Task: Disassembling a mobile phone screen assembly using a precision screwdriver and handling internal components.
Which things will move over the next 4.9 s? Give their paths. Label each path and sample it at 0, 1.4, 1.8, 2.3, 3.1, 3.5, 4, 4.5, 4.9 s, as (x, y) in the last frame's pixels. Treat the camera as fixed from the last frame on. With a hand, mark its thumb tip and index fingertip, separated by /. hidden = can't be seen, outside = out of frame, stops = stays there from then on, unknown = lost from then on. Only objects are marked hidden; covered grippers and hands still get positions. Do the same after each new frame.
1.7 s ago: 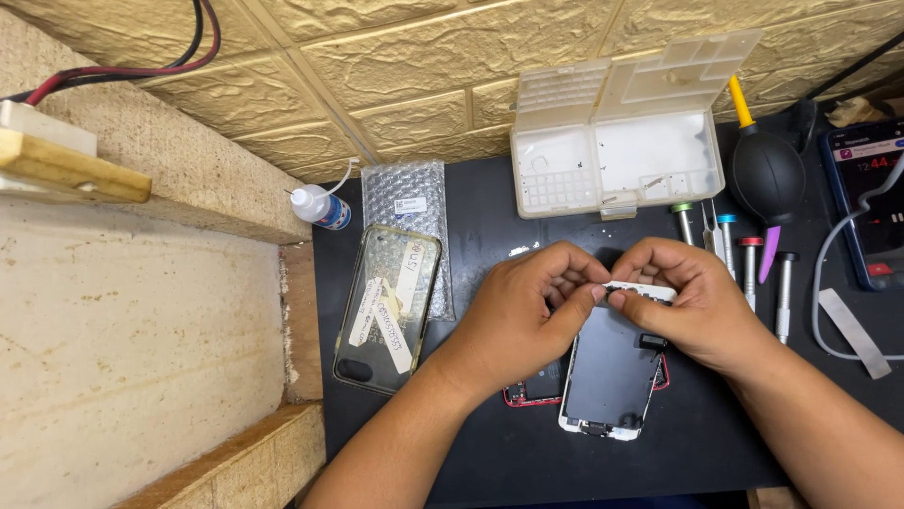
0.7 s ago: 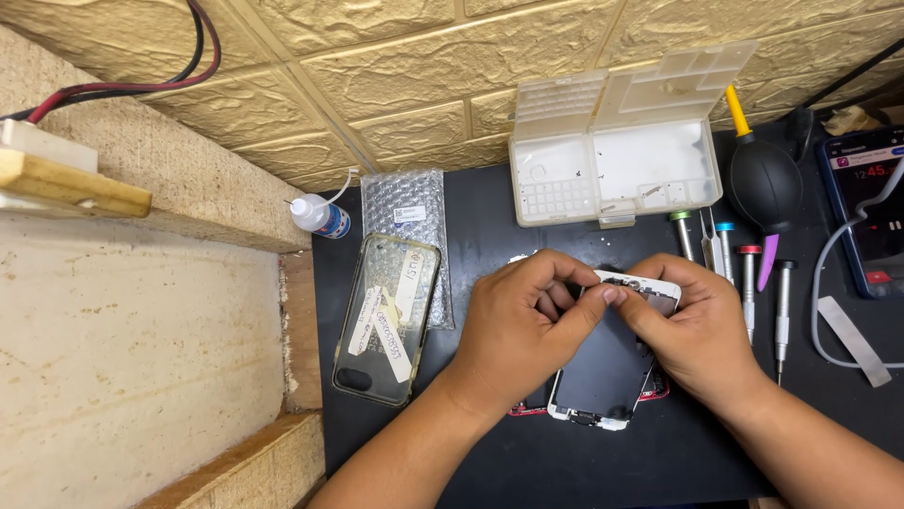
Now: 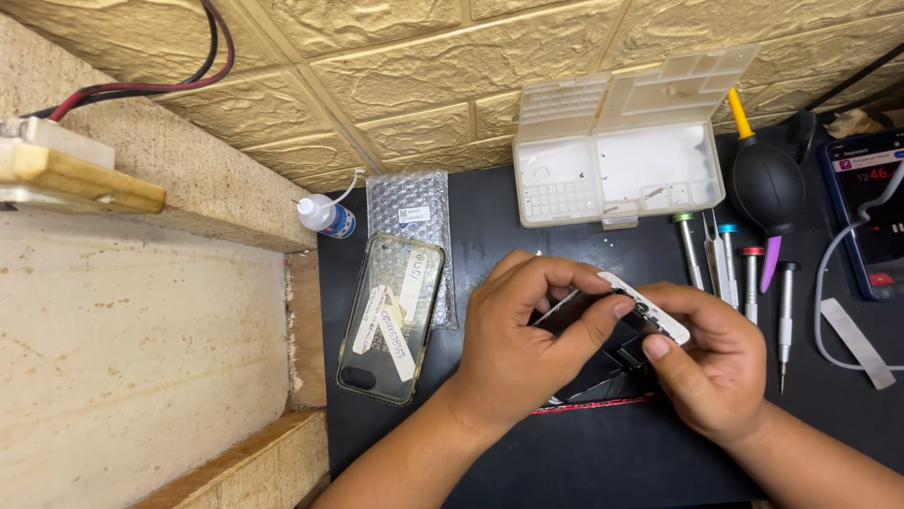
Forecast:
white-framed phone screen assembly: (605, 344) (608, 338) (607, 339) (607, 338) (600, 316) (601, 318) (601, 319) (599, 315) (574, 303)
left hand: (623, 301)/(599, 288) (608, 305)/(593, 295) (607, 308)/(591, 301) (607, 307)/(589, 300) (606, 293)/(588, 268) (607, 289)/(601, 279) (616, 290)/(613, 281) (616, 293)/(598, 253) (555, 261)/(539, 226)
right hand: (652, 340)/(635, 300) (634, 364)/(643, 313) (634, 367)/(643, 315) (634, 363)/(641, 311) (637, 331)/(637, 285) (636, 328)/(634, 282) (659, 310)/(631, 279) (645, 289)/(650, 270) (659, 257)/(662, 233)

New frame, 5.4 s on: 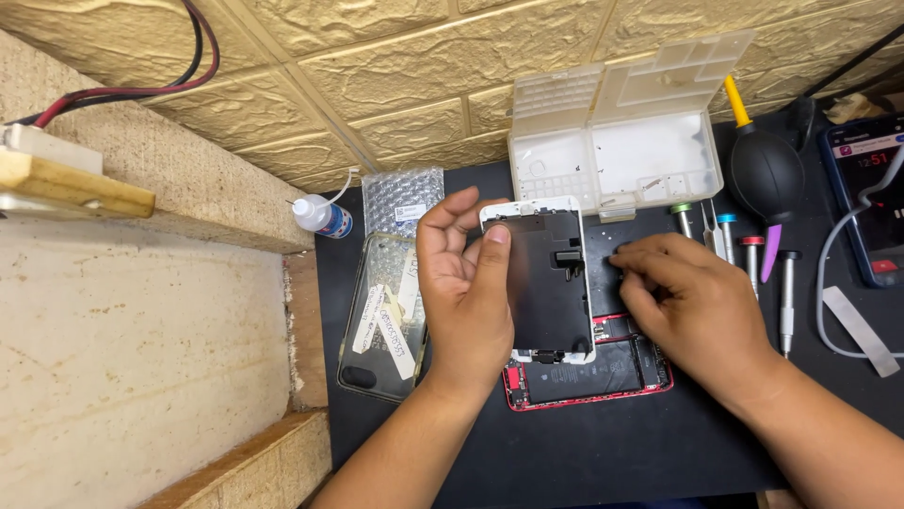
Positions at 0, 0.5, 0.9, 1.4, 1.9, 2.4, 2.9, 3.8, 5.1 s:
white-framed phone screen assembly: (542, 280) (545, 273) (593, 251) (588, 338) (574, 371) (596, 350) (585, 330) (572, 308) (572, 309)
red-capped precision screwdriver: (751, 269) (751, 269) (751, 269) (751, 269) (751, 269) (751, 258) (710, 258) (671, 247) (636, 236)
left hand: (497, 232)/(471, 199) (488, 230)/(483, 192) (526, 248)/(478, 209) (586, 317)/(588, 311) (561, 370)/(568, 329) (587, 405)/(579, 309) (573, 378)/(576, 269) (591, 357)/(531, 266) (590, 350)/(530, 270)
right hand: (632, 273)/(613, 265) (644, 344)/(605, 274) (647, 286)/(754, 193) (642, 286)/(626, 268) (737, 284)/(771, 299) (751, 281)/(781, 280) (684, 292)/(705, 271) (637, 293)/(708, 262) (620, 298)/(664, 250)

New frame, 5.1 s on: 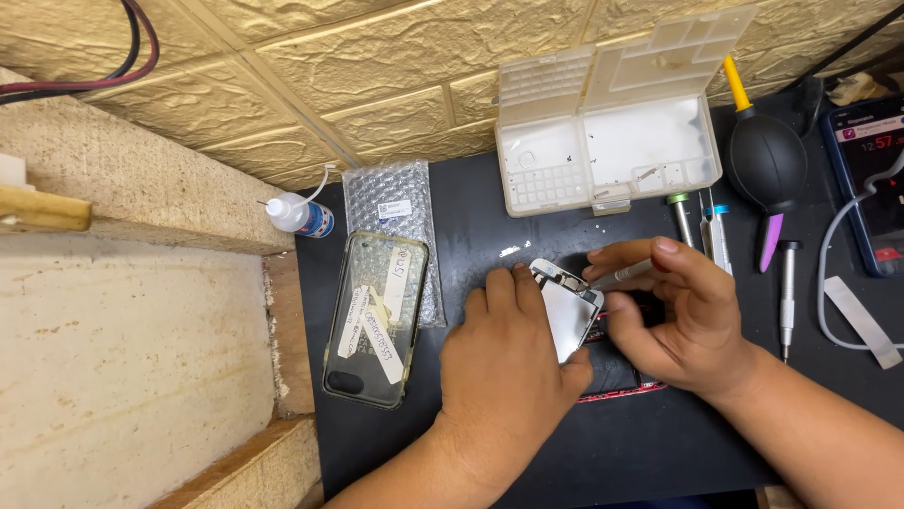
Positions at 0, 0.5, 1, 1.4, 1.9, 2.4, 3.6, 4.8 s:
red-capped precision screwdriver: (629, 273) (626, 279) (632, 273) (659, 268) (658, 262) (650, 258) (680, 279) (682, 255)
right hand: (614, 298)/(660, 251) (630, 286)/(660, 255) (600, 291)/(660, 250) (626, 286)/(716, 241) (617, 263)/(632, 247) (612, 262)/(626, 250) (641, 262)/(604, 249) (681, 277)/(709, 282)

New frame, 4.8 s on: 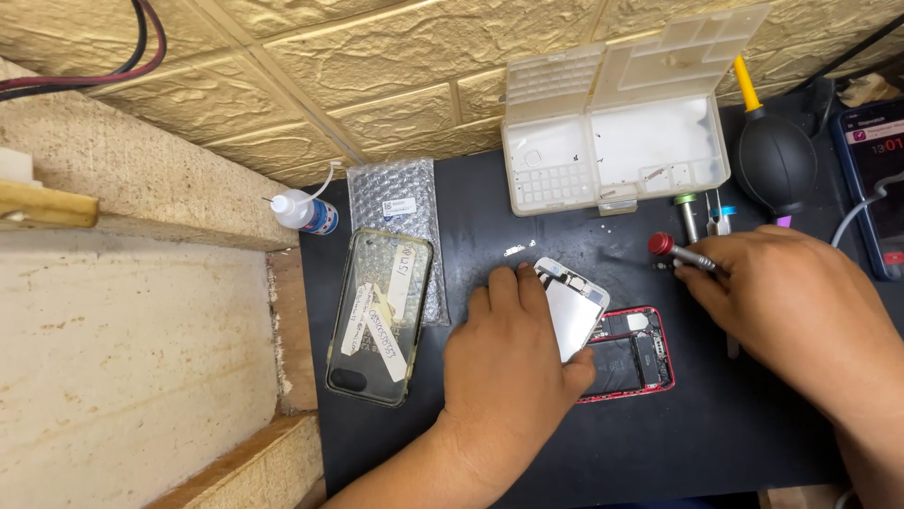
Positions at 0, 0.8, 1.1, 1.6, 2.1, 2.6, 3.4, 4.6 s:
red-capped precision screwdriver: (692, 257) (685, 222) (693, 266) (654, 265) (644, 269) stops
right hand: (687, 278)/(715, 283) (671, 230)/(696, 258) (660, 264)/(639, 248) (622, 284)/(692, 240) (609, 291)/(674, 246) (604, 296)/(668, 239) (626, 294)/(674, 248) (620, 287)/(674, 241)

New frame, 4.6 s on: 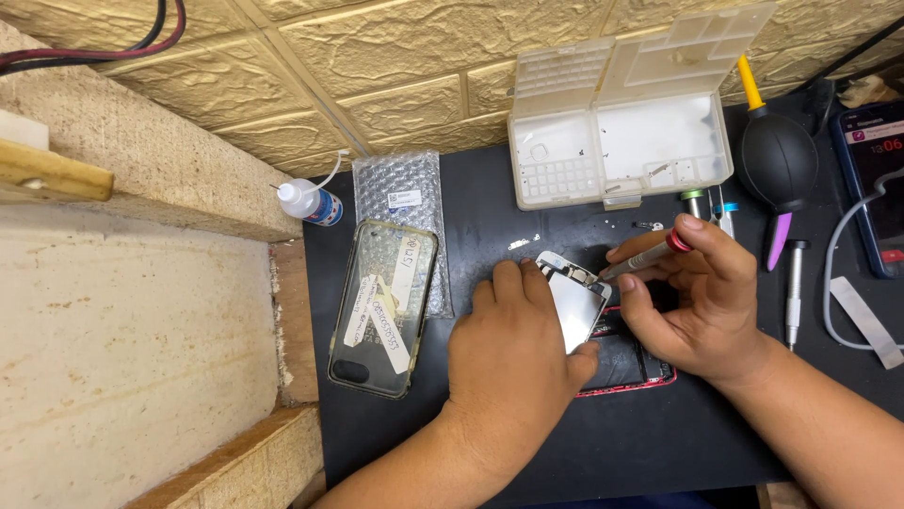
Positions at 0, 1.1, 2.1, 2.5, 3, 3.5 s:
red-capped precision screwdriver: (643, 259) (679, 238) (660, 227) (653, 268) (634, 289) (671, 270)
right hand: (623, 279)/(680, 231) (650, 257)/(735, 215) (636, 248)/(706, 204) (611, 261)/(614, 248) (605, 274)/(600, 253) (630, 264)/(615, 243)

